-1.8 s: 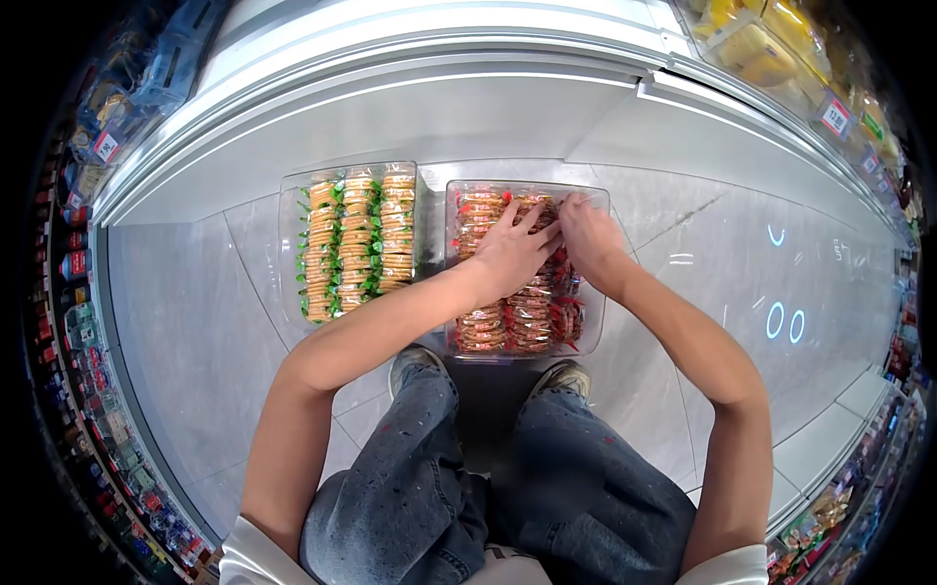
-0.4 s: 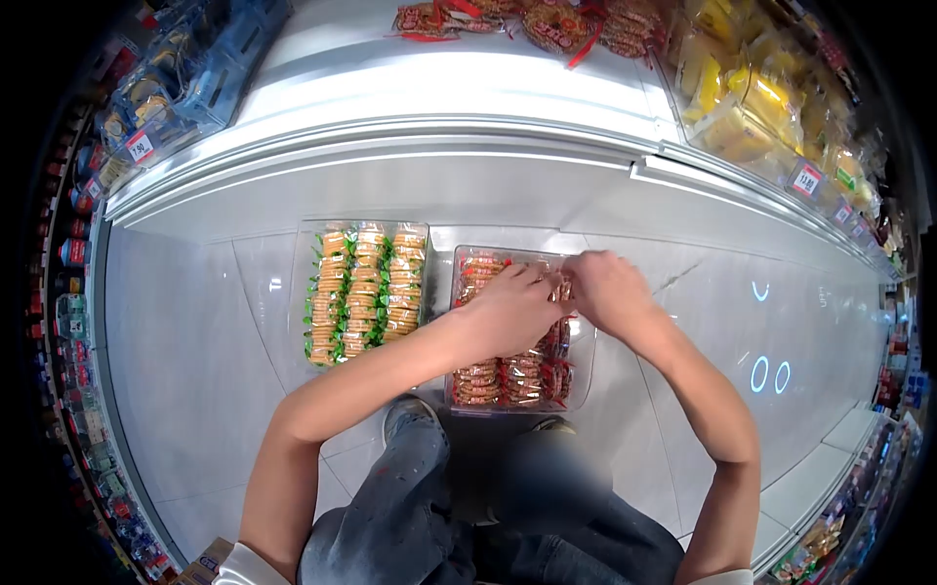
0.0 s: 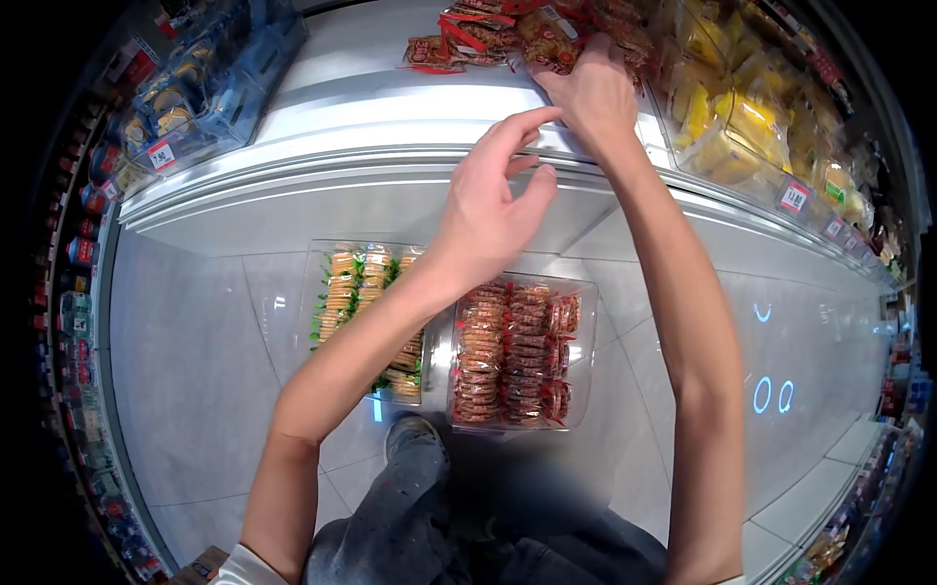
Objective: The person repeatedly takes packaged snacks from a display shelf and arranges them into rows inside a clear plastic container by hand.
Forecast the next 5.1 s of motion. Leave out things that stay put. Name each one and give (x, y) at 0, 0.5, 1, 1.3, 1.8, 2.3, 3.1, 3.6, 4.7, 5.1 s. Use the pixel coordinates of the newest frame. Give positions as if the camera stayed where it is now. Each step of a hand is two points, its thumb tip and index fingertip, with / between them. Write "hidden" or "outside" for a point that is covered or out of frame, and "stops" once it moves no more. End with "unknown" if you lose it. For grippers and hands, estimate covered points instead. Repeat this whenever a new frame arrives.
red-trimmed round cracker packet: (552, 41) (584, 187) (567, 352) stops
red-trimmed round cracker packet: hidden hidden hidden hidden hidden hidden hidden (526, 14) (573, 265) (552, 282)
left hand: (553, 170)/(558, 117) (576, 198)/(578, 177) (533, 385)/(552, 364) (533, 385)/(553, 366) (530, 393)/(553, 375) (516, 392)/(522, 382) (527, 378)/(533, 369) (499, 114)/(490, 58) (563, 233)/(567, 206) (519, 260)/(524, 252)
right hand: (541, 66)/(586, 55) (571, 223)/(578, 173) (589, 352)/(587, 346) (568, 358)/(570, 342) (566, 361)/(568, 336) (555, 368)/(557, 350) (558, 362)/(562, 354) (501, 12)/outside (584, 266)/(590, 252) (613, 260)/(615, 258)

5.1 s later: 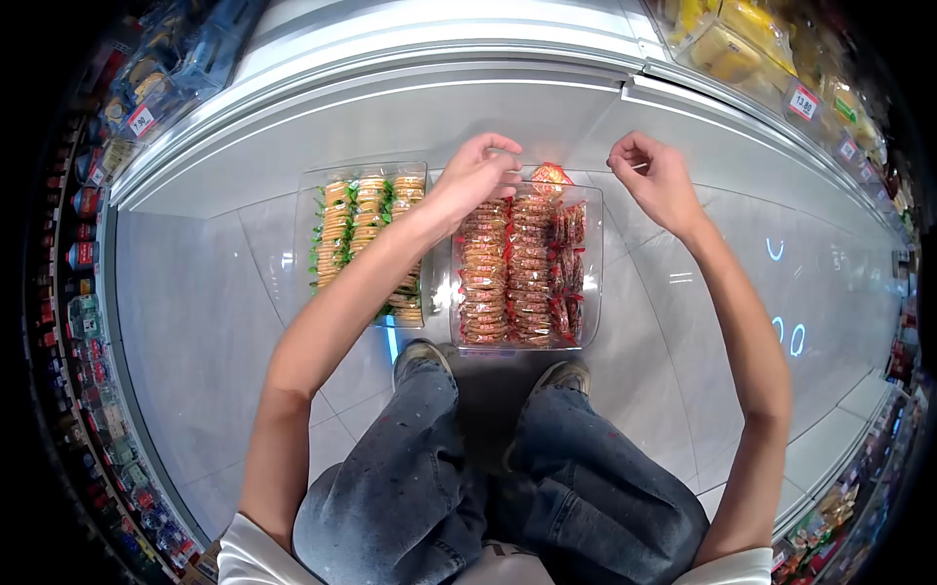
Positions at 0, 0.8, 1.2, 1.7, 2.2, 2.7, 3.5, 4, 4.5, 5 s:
red-trimmed round cracker packet: (550, 181) (530, 170) (527, 155) (577, 307) (565, 313) stops
left hand: (513, 159)/(518, 152) (512, 166)/(517, 158) (535, 165)/(525, 130) (543, 345)/(562, 320) (534, 342)/(547, 327) (527, 341)/(544, 328) (525, 344)/(534, 335) (503, 72)/(519, 43) outside outside
right hand: (615, 157)/(617, 156) (533, 193)/(541, 192) (560, 166)/(559, 166) (591, 302)/(592, 294) (572, 314)/(574, 302) (566, 321)/(568, 310) (567, 335)/(567, 322) (550, 93)/(558, 83) outside outside

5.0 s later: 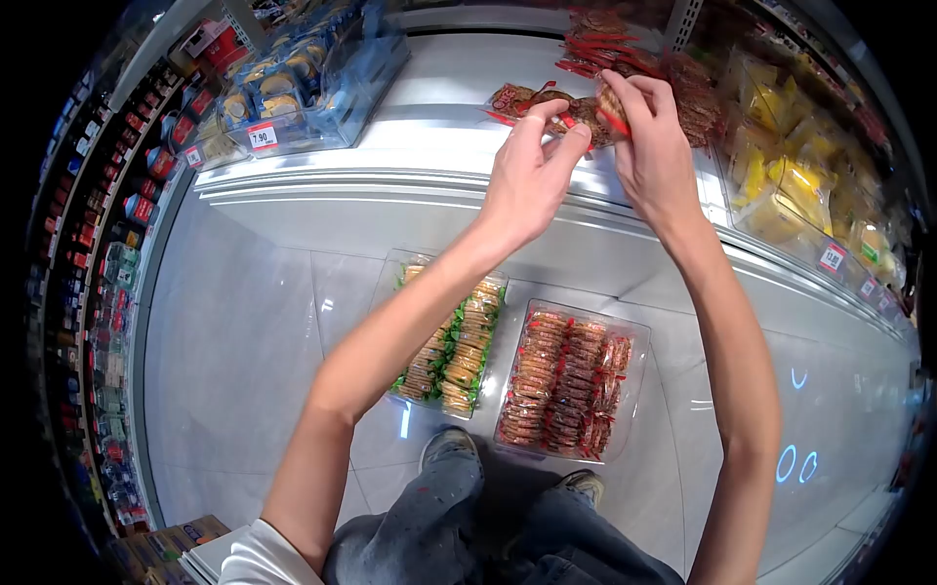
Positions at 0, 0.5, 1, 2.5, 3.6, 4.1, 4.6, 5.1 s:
red-trimmed round cracker packet: (612, 110) (637, 277) (598, 340) (553, 316) stops
red-trimmed round cracker packet: hidden (644, 128) hidden (610, 120) (552, 331) stops
left hand: (585, 131)/(571, 111) (635, 269)/(635, 230) (591, 271)/(590, 261) (557, 210)/(563, 202) (541, 336)/(541, 319) (539, 324)/(545, 307) (555, 265)/(552, 254) (558, 166)/(565, 127)
right hand: (609, 125)/(607, 82) (631, 317)/(691, 226) (614, 342)/(611, 325) (613, 149)/(622, 138) (563, 345)/(566, 329) (577, 336)/(573, 317) (596, 250)/(609, 250) (575, 168)/(578, 137)

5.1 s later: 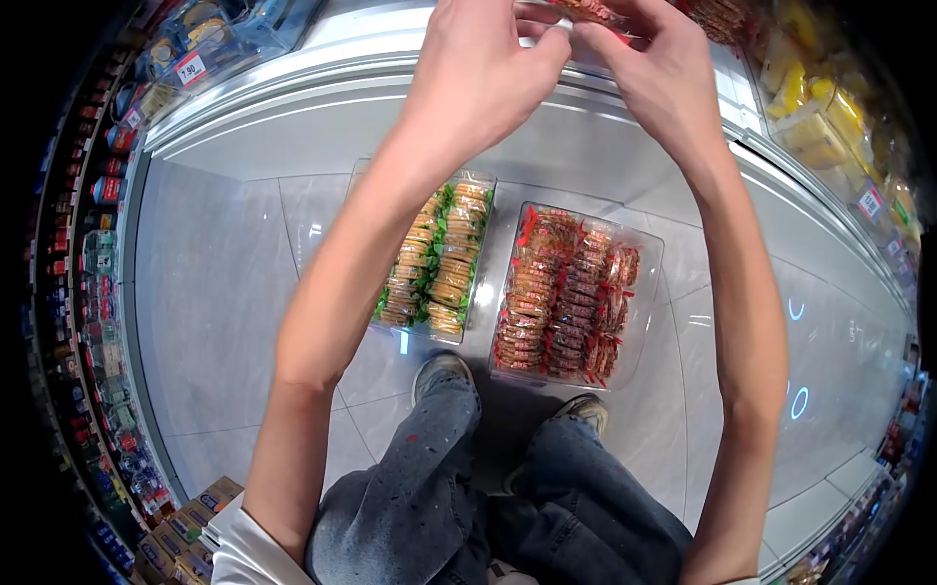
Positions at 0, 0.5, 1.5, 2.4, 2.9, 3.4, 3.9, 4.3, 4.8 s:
red-trimmed round cracker packet: (591, 13) (593, 210) (551, 224) (551, 224) hidden hidden hidden hidden hidden
red-trimmed round cracker packet: outside outside outside (606, 95) (603, 238) (606, 238) (608, 238) (601, 236) (601, 236)
left hand: (555, 24)/outside (563, 197)/(560, 180) (524, 72)/(523, 48) (611, 129)/(599, 67) (560, 238)/(581, 214) (575, 244)/(603, 228) (578, 244)/(600, 226) (634, 43)/(648, 6) (583, 27)/outside
right hand: (580, 30)/outside (620, 218)/(623, 195) (585, 134)/(598, 128) (643, 123)/(633, 117) (628, 253)/(624, 232) (623, 250)/(625, 237) (617, 244)/(643, 234) (682, 25)/(704, 24) (640, 7)/outside

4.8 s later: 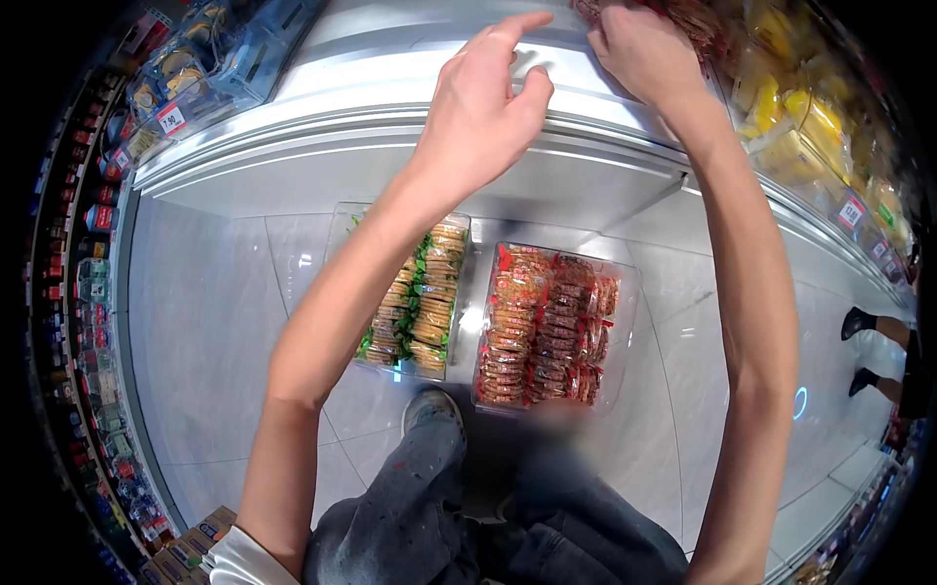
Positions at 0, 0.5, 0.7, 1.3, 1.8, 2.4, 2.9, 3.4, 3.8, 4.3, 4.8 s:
red-trimmed round cracker packet: (600, 15) (642, 205) (626, 252) (582, 288) (582, 281) (589, 284) (588, 285) (588, 285) (588, 285) (588, 285) hidden
red-trimmed round cracker packet: hidden hidden hidden hidden hidden hidden (683, 34) (669, 16) (663, 35) (622, 188) (598, 294)
left hand: (537, 74)/(533, 21) (632, 164)/(634, 115) (616, 221)/(621, 195) (565, 286)/(579, 270) (562, 279)/(574, 264) (571, 283)/(577, 273) (587, 235)/(595, 224) (573, 207)/(588, 188) (582, 207)/(596, 186) (586, 173)/(585, 149) (592, 300)/(598, 278)
right hand: (604, 36)/(618, 24) (647, 180)/(639, 156) (631, 244)/(631, 223) (599, 298)/(594, 271) (592, 291)/(597, 266) (587, 294)/(602, 264) (662, 193)/(676, 195) outside outside (623, 234)/(650, 171) (614, 306)/(612, 282)

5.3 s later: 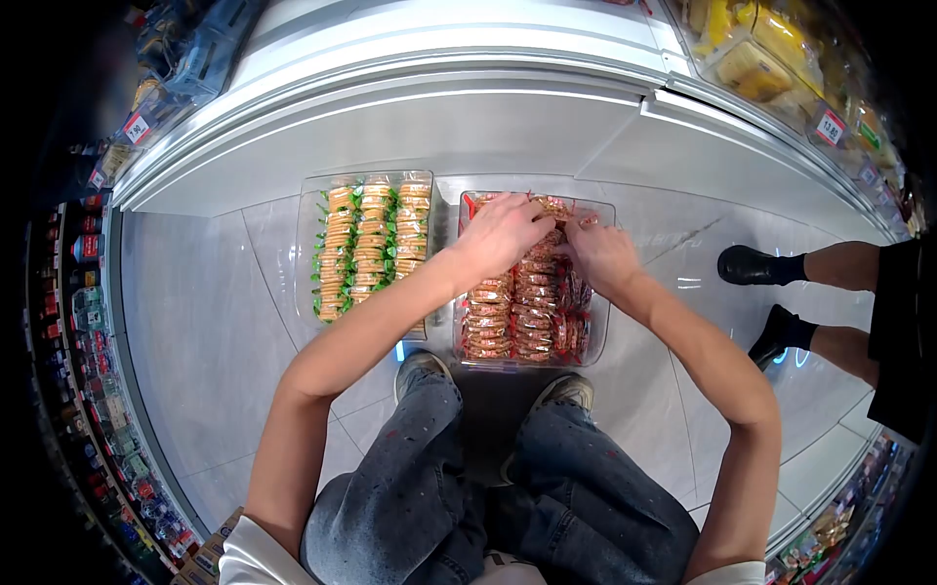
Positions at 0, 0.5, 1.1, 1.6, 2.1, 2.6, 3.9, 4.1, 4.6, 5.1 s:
red-trimmed round cracker packet: (558, 219) (562, 229) (537, 221) (537, 221) hidden hidden hidden hidden hidden hidden
red-trimmed round cracker packet: outside outside outside outside (523, 232) (492, 237) (493, 240) (493, 240) (493, 240) hidden
red-trimmed round cracker packet: hidden hidden hidden hidden hidden hidden outside (525, 23) (534, 197) (552, 239)
left hand: (540, 238)/(547, 224) (549, 231)/(554, 217) (529, 169)/(540, 151) (518, 114)/(526, 95) (502, 247)/(518, 209) (468, 245)/(467, 232) (488, 70)/(494, 39) (483, 46)/(457, 12) (522, 209)/(525, 158) (535, 250)/(535, 231)
right hand: (559, 250)/(575, 234) (573, 218)/(599, 204) outside outside (538, 258)/(536, 234) (506, 258)/(505, 233) outside (531, 61)/outside (555, 209)/(578, 177) (579, 257)/(565, 231)

